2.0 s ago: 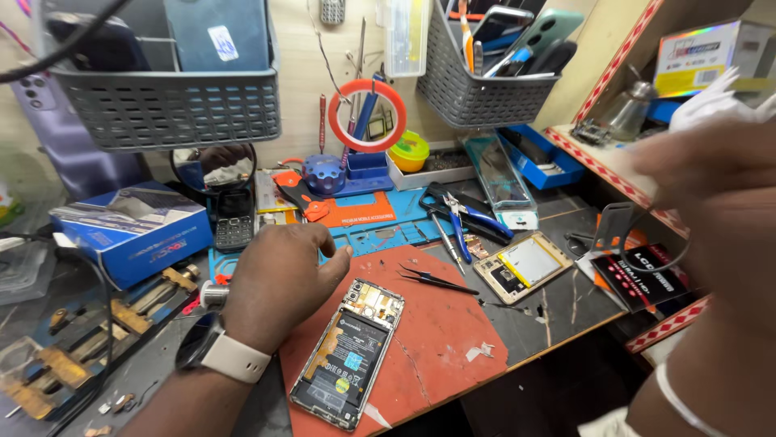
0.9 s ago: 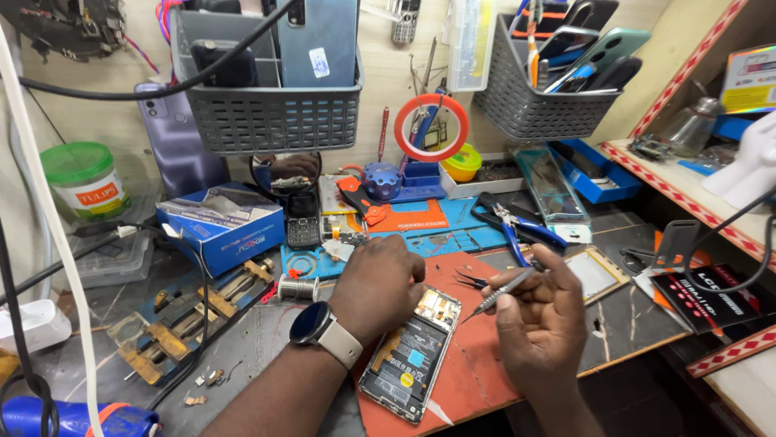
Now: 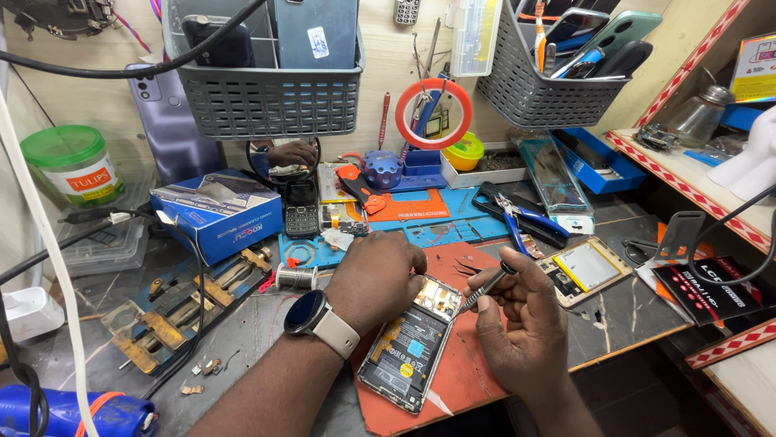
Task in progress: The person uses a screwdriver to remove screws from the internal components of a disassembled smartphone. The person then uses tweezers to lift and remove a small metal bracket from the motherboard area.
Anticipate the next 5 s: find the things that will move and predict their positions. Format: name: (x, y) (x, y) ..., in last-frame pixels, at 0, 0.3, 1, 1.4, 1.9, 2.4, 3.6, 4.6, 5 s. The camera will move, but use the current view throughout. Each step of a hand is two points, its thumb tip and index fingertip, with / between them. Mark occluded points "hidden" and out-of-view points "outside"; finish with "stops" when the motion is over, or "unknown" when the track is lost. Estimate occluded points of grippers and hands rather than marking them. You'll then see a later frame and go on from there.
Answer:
left hand: (419, 282)/(416, 276) (419, 282)/(416, 276) (421, 285)/(417, 275) (422, 285)/(419, 276) (424, 285)/(419, 276) (423, 284)/(418, 276) (419, 304)/(420, 298) (425, 310)/(429, 302) (429, 325)/(425, 306)
right hand: (483, 301)/(504, 250) (482, 300)/(504, 248) (466, 303)/(489, 247) (468, 306)/(497, 245) (471, 304)/(500, 241) (467, 304)/(499, 239) (478, 294)/(522, 233) (467, 298)/(507, 240) (468, 299)/(508, 240)

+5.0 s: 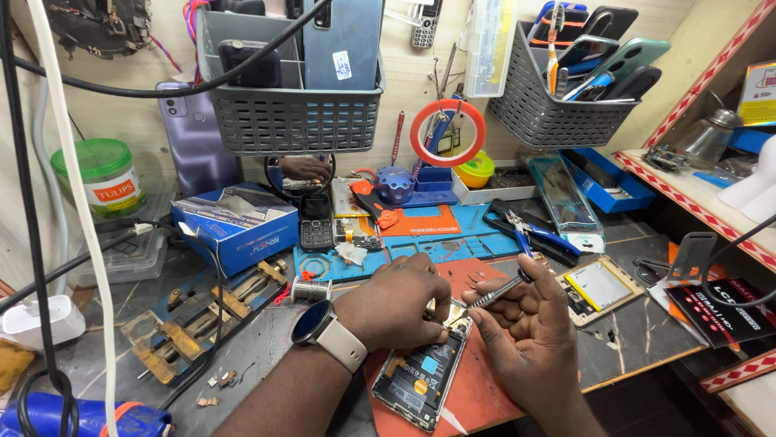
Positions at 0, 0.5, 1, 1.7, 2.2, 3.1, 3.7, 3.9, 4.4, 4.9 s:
silver precision screwdriver: (495, 294) (500, 294) (487, 294) (464, 292) (469, 279) (470, 281) (490, 275) (490, 275) (517, 308) (515, 309)
left hand: (440, 341)/(435, 322) (440, 310)/(433, 300) (432, 297)/(431, 296) (431, 295)/(428, 295) (434, 300)/(434, 292) (432, 308)/(434, 302) (431, 323)/(428, 312) (431, 324)/(428, 314) (436, 331)/(431, 316) (434, 330)/(433, 317)
right hand: (479, 315)/(520, 257) (487, 311)/(534, 256) (470, 318)/(506, 259) (459, 304)/(467, 262) (454, 297)/(470, 244) (454, 311)/(483, 242) (478, 295)/(516, 231) (475, 296)/(515, 233) (494, 317)/(539, 266) (488, 319)/(527, 269)

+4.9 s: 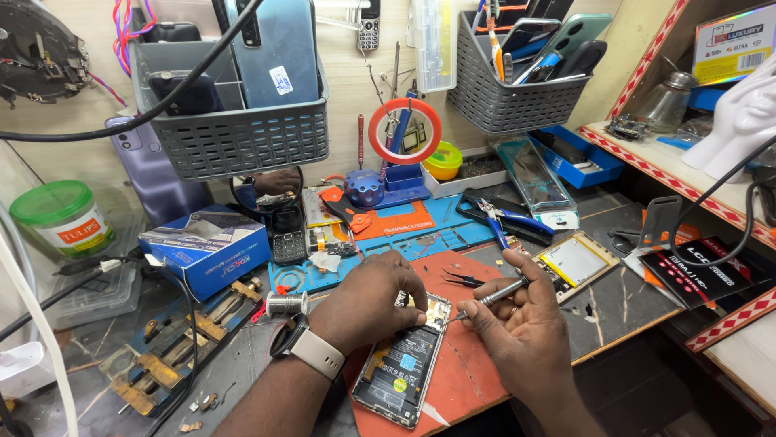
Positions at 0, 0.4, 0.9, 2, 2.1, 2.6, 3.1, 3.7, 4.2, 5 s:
silver precision screwdriver: (497, 295) (493, 295) (504, 293) (494, 261) (480, 233) (446, 220) (490, 259) (481, 270) (477, 271) (464, 263)
left hand: (421, 326)/(419, 313) (423, 329)/(427, 319) (421, 323)/(425, 313) (424, 308)/(424, 292) (425, 312)/(422, 296) (423, 313)/(421, 297) (425, 324)/(417, 298) (424, 325)/(417, 303) (423, 325)/(416, 303) (435, 329)/(420, 300)
right hand: (472, 309)/(504, 255) (472, 306)/(502, 253) (471, 308)/(472, 275) (470, 274)/(486, 277) (456, 247)/(474, 245) (432, 227)/(444, 230) (481, 263)/(513, 212) (471, 275)/(490, 231) (469, 276)/(482, 230) (454, 276)/(462, 219)

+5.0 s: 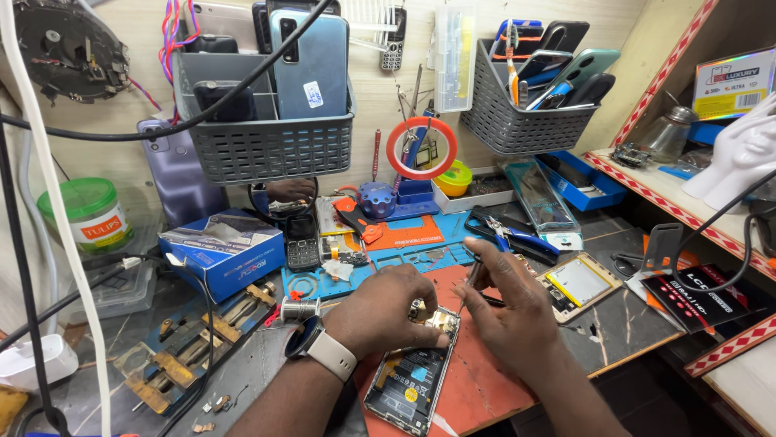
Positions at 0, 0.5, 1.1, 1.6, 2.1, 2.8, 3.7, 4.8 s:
silver precision screwdriver: (472, 278) (476, 279) (479, 278) (469, 273) (468, 276) (452, 281) (456, 276) (436, 262)
left hand: (440, 342)/(426, 313) (421, 289)/(421, 285) (423, 295)/(424, 290) (421, 310)/(422, 301) (421, 312)/(421, 305) (419, 312)/(419, 305) (409, 295)/(418, 293) (406, 301)/(402, 298)
right hand: (461, 290)/(472, 235) (469, 289)/(478, 233) (465, 302)/(488, 233) (459, 291)/(482, 229) (460, 295)/(478, 233) (456, 284)/(451, 235) (456, 280)/(461, 224) (433, 278)/(443, 217)

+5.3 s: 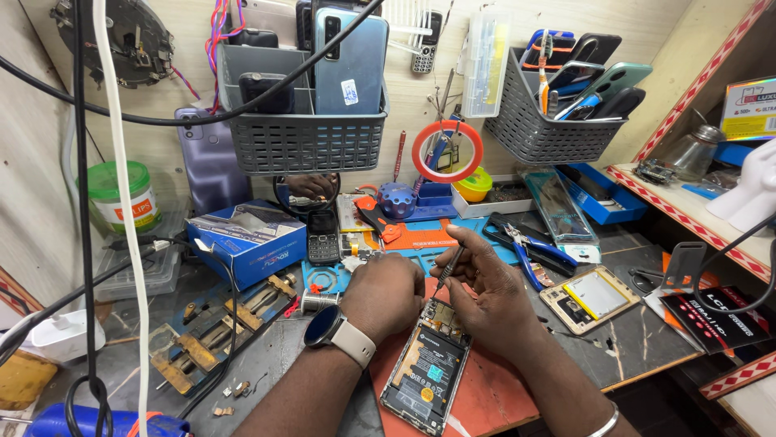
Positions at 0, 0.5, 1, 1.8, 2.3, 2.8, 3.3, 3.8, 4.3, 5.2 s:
silver precision screwdriver: (446, 271) (443, 274) (439, 276) (450, 262) (448, 264) (451, 261) (464, 256) (484, 250) (503, 243) (445, 276)
left hand: (419, 303)/(413, 297) (421, 304)/(413, 297) (418, 304)/(412, 299) (429, 299)/(429, 295) (425, 298)/(427, 295) (427, 299)/(425, 294) (428, 297)/(423, 296) (424, 289)/(422, 288) (407, 261)/(398, 259) (397, 274)/(389, 274)
right hand: (449, 284)/(449, 229) (444, 275)/(445, 232) (438, 275)/(438, 230) (448, 269)/(456, 216) (444, 275)/(455, 216) (445, 274)/(458, 215) (454, 264)/(478, 213) (473, 257)/(507, 209) (483, 248)/(521, 213) (439, 292)/(451, 236)

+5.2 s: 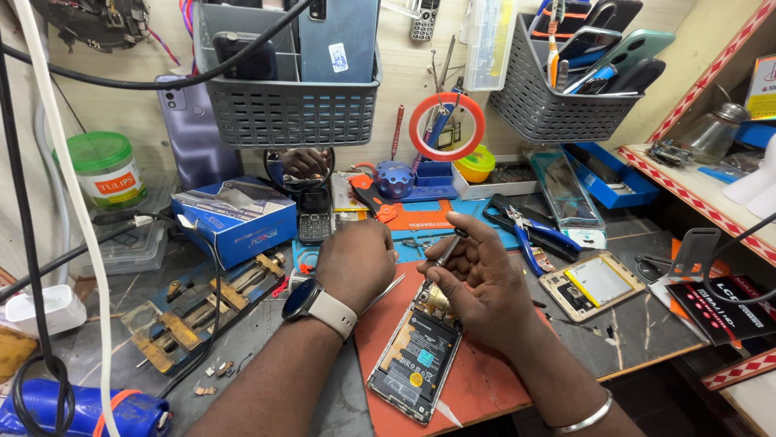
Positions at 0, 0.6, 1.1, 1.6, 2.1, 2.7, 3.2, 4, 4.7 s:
silver precision screwdriver: (441, 259) (475, 235) (479, 234) (444, 260) (436, 268) (430, 264) (430, 264) (436, 258) (459, 246)
left hand: (394, 256)/(385, 256) (425, 282)/(426, 267) (401, 230)/(407, 226) (398, 222)/(402, 220) (397, 226)/(400, 223) (399, 232)/(399, 233) (405, 238)/(402, 238) (390, 247)/(394, 245) (394, 259)/(403, 255)
right hand: (434, 275)/(449, 217) (459, 247)/(494, 199) (460, 243)/(498, 200) (434, 279)/(448, 221) (435, 283)/(437, 226) (423, 286)/(429, 227) (421, 287)/(429, 224) (427, 280)/(433, 220) (453, 267)/(477, 201)

